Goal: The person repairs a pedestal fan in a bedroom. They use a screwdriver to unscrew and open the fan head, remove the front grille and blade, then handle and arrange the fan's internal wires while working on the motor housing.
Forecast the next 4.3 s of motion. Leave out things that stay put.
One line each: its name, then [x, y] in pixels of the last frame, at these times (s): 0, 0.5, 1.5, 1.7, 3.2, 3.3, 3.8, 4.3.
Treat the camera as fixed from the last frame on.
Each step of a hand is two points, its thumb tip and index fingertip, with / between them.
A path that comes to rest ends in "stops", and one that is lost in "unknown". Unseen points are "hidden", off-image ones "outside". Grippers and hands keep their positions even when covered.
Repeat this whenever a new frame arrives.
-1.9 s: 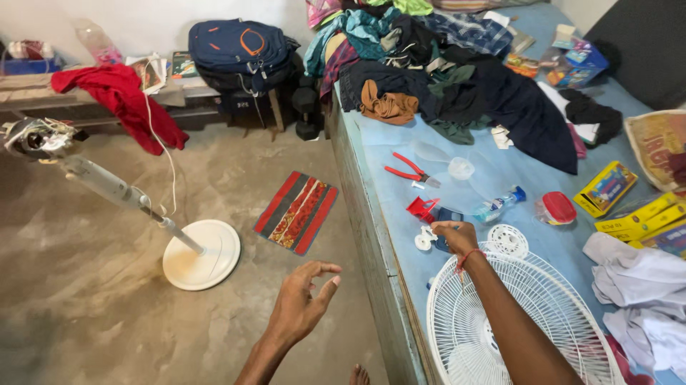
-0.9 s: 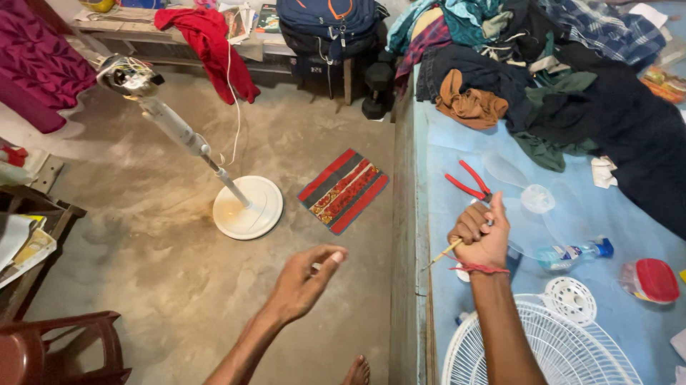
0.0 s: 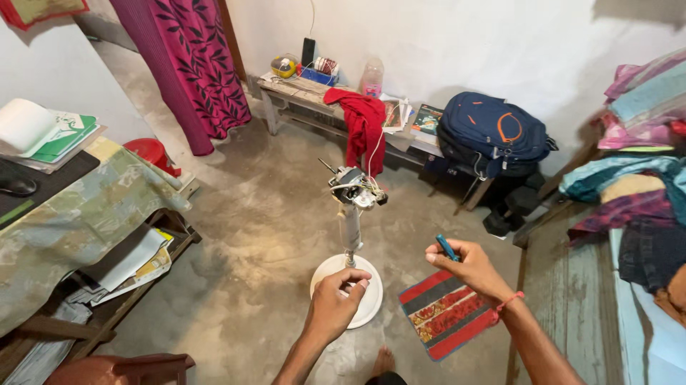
blue-handled screwdriver: [449, 251] [390, 204] [394, 225] [391, 227] [375, 192] stops
left hand: [365, 282]/[368, 277] [349, 250]/[349, 246] [373, 234]/[361, 228] [373, 233]/[359, 227] [363, 220]/[355, 213] stops
right hand: [433, 261]/[433, 261] [380, 225]/[368, 202] [374, 239]/[379, 222] [373, 240]/[374, 221] [365, 213]/[360, 174] [366, 213]/[360, 174] [363, 215]/[357, 181] [361, 214]/[355, 188]

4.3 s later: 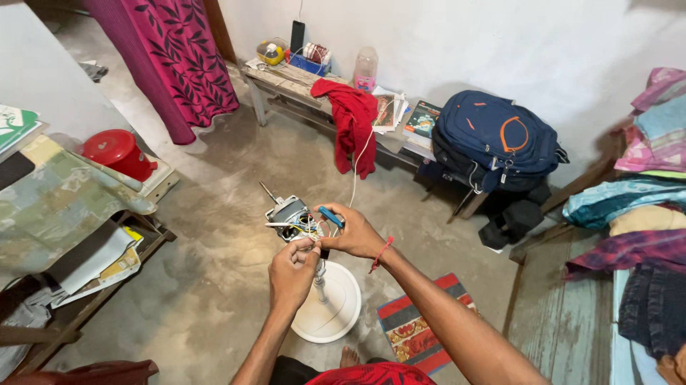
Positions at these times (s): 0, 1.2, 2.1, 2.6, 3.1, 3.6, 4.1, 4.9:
blue-handled screwdriver: [333, 219] [368, 246] [417, 251] [408, 278] [346, 276] [331, 232] [330, 227] [338, 235]
white pedestal fan with exposed motor: [298, 231] [306, 234] [308, 241] [310, 218] [317, 217] [310, 203] stops
small black capacitor: [324, 251] [342, 251] [340, 280] [305, 260] [307, 255] [301, 237] [305, 235] [311, 238]
left hand: [317, 251]/[312, 242] [315, 262]/[307, 235] [304, 224]/[314, 224] [341, 202]/[346, 214] [322, 220]/[336, 213] [288, 216]/[297, 210] [293, 232]/[309, 220] [311, 242]/[306, 231]
right hand: [319, 243]/[315, 210] [339, 258]/[357, 228] [393, 250]/[407, 231] [384, 274]/[397, 263] [319, 271]/[337, 264] [301, 239]/[350, 205] [304, 238]/[344, 201] [318, 243]/[348, 210]

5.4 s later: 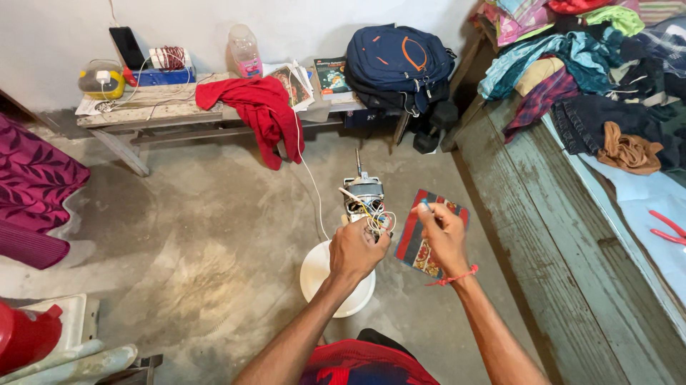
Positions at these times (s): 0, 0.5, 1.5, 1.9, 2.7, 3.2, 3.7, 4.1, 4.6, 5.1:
blue-handled screwdriver: [428, 210] [446, 222] [420, 226] [421, 229] [416, 228] [416, 224] [410, 223] [411, 221] [406, 220] [406, 224]
white pedestal fan with exposed motor: [364, 210] [361, 210] [351, 215] [354, 214] [353, 213] [353, 213] [350, 210] stops
left hand: [386, 235]/[376, 236] [380, 232]/[376, 228] [363, 227]/[361, 222] [369, 227]/[367, 220] [367, 225]/[364, 220] [368, 225]/[369, 218] [365, 225]/[362, 222] [366, 224]/[364, 218] stops
right hand: [420, 208]/[413, 212] [458, 227]/[455, 222] [421, 227]/[418, 224] [423, 230]/[420, 228] [414, 231]/[413, 226] [413, 229]/[413, 218] [410, 219]/[405, 219] [407, 222]/[406, 214] [404, 220]/[407, 223] [404, 224]/[404, 222]

